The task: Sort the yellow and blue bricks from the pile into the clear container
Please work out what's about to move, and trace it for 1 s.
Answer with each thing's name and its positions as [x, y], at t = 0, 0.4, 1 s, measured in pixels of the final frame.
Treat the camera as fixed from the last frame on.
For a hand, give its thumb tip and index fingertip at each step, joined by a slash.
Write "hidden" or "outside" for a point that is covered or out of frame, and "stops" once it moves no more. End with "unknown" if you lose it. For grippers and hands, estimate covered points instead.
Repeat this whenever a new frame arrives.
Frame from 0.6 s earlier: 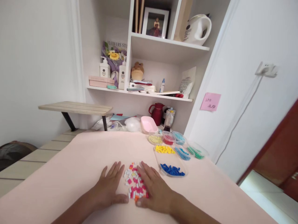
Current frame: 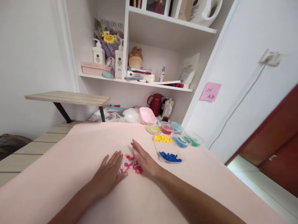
left hand: [128, 173]/[124, 158] [132, 170]/[128, 153] [94, 190]/[94, 172]
right hand: [135, 153]/[134, 142] [134, 146]/[133, 139] [165, 213]/[158, 186]

